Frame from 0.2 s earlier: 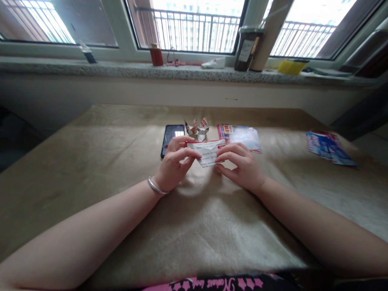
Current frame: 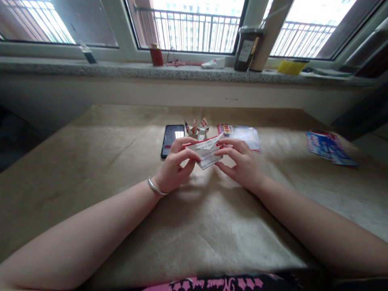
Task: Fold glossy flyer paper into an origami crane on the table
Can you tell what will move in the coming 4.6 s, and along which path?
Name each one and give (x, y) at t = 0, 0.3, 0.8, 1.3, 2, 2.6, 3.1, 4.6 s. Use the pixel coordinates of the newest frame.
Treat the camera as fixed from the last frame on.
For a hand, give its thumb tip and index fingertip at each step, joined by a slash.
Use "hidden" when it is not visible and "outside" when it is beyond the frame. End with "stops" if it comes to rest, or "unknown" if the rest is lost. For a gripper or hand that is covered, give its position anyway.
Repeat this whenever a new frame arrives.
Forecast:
partly folded white and red flyer paper: (207, 152) (208, 161) (206, 161) (209, 159) stops
left hand: (195, 159)/(200, 162) (201, 163)/(207, 165) (203, 167)/(209, 151) (204, 174)/(212, 163) (204, 177)/(213, 168) (207, 183)/(210, 177) (208, 181)/(214, 173) (198, 167)/(206, 153)

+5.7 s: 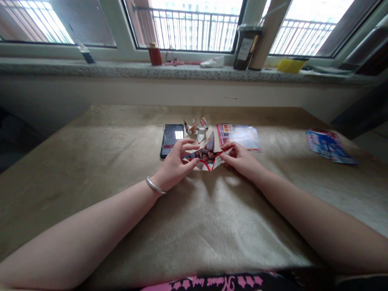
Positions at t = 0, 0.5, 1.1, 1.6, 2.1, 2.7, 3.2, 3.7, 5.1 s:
left hand: (199, 160)/(195, 144) (205, 169)/(209, 151) (201, 159)/(201, 153) (199, 154)/(197, 152) (202, 163)/(199, 146) (198, 155)/(198, 146) (198, 151)/(199, 147) (198, 151)/(196, 147) (198, 149)/(199, 150)
right hand: (218, 156)/(222, 150) (223, 153)/(225, 148) (217, 161)/(218, 153) (215, 161)/(217, 158) (216, 159)/(218, 152) (218, 158)/(216, 146) (218, 154)/(217, 151) (217, 153)/(220, 143) (215, 150)/(215, 155)

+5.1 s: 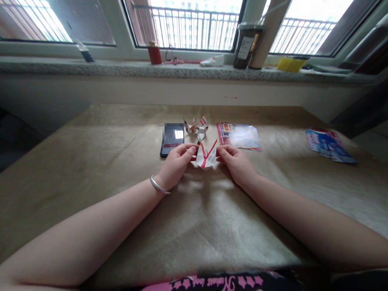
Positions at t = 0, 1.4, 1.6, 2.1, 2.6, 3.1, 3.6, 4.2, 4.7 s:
partly folded white and red flyer paper: (206, 156) (209, 149) (209, 149) (208, 147) (208, 150) (207, 152) (207, 153) (206, 157) (211, 155)
left hand: (199, 147)/(200, 149) (208, 160)/(200, 145) (205, 155)/(199, 148) (195, 144)/(194, 143) (197, 148)/(191, 143) (203, 150)/(199, 147) (203, 153)/(199, 146) (205, 153)/(198, 152) (204, 155)/(205, 147)
right hand: (216, 148)/(216, 154) (213, 156)/(215, 151) (218, 152)/(221, 151) (221, 146)/(219, 148) (220, 149)/(224, 152) (213, 153)/(215, 155) stops

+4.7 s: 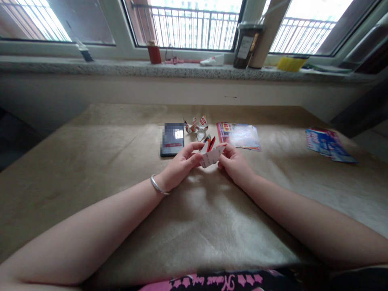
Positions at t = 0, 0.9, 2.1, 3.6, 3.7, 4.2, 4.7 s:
partly folded white and red flyer paper: (210, 154) (206, 149) (207, 147) (208, 148) (209, 148) (207, 149) (206, 151)
left hand: (204, 154)/(205, 147) (207, 156)/(198, 145) (207, 156)/(201, 149) (210, 160)/(207, 161) (209, 162)/(207, 161) (210, 162)/(207, 163) (204, 153)/(204, 160)
right hand: (213, 154)/(213, 152) (207, 159)/(210, 152) (207, 158)/(205, 158) (208, 161)/(204, 162) (207, 163)/(204, 163) (208, 159)/(207, 159) (207, 160)/(205, 162)

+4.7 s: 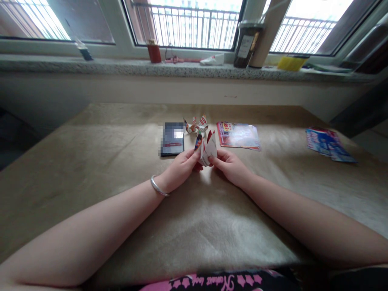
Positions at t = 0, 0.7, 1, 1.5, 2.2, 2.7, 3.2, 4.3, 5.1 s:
partly folded white and red flyer paper: (207, 150) (206, 158) (206, 159) (206, 160) (206, 167) (206, 168) (206, 170) (206, 173) (206, 176)
left hand: (204, 152)/(205, 159) (207, 156)/(202, 157) (206, 155)/(201, 153) (207, 159)/(203, 157) (205, 163)/(203, 161) (207, 163)/(205, 161) (206, 162)/(205, 163) (207, 164)/(207, 166) (209, 166)/(210, 169)
right hand: (208, 159)/(205, 161) (208, 160)/(209, 158) (207, 161)/(209, 161) (211, 160)/(213, 161) (212, 163)/(215, 164) (209, 163)/(211, 162) (206, 164)/(207, 163) (207, 167)/(211, 167) (209, 167)/(211, 168)

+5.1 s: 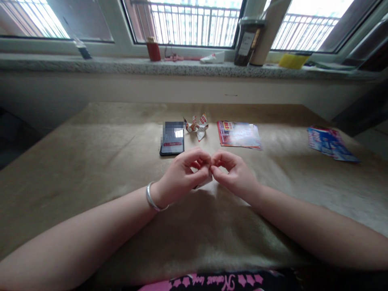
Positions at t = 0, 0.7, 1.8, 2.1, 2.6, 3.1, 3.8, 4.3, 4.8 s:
partly folded white and red flyer paper: (206, 179) (207, 169) (205, 164) (208, 162) (208, 161) (208, 162) (208, 161) (209, 162) (209, 165)
left hand: (209, 169)/(210, 171) (211, 166)/(210, 157) (202, 162)/(206, 148) (203, 168)/(210, 158) (204, 169)/(205, 170) (202, 174)/(207, 170) (199, 176)/(205, 169) (200, 174)/(208, 164) (200, 178)/(209, 170)
right hand: (209, 170)/(211, 171) (214, 158)/(216, 159) (206, 165)/(207, 152) (208, 165)/(210, 151) (208, 168)/(212, 162) (207, 173)/(210, 162) (212, 168)/(208, 164) (214, 169)/(207, 171) (213, 166)/(204, 162)

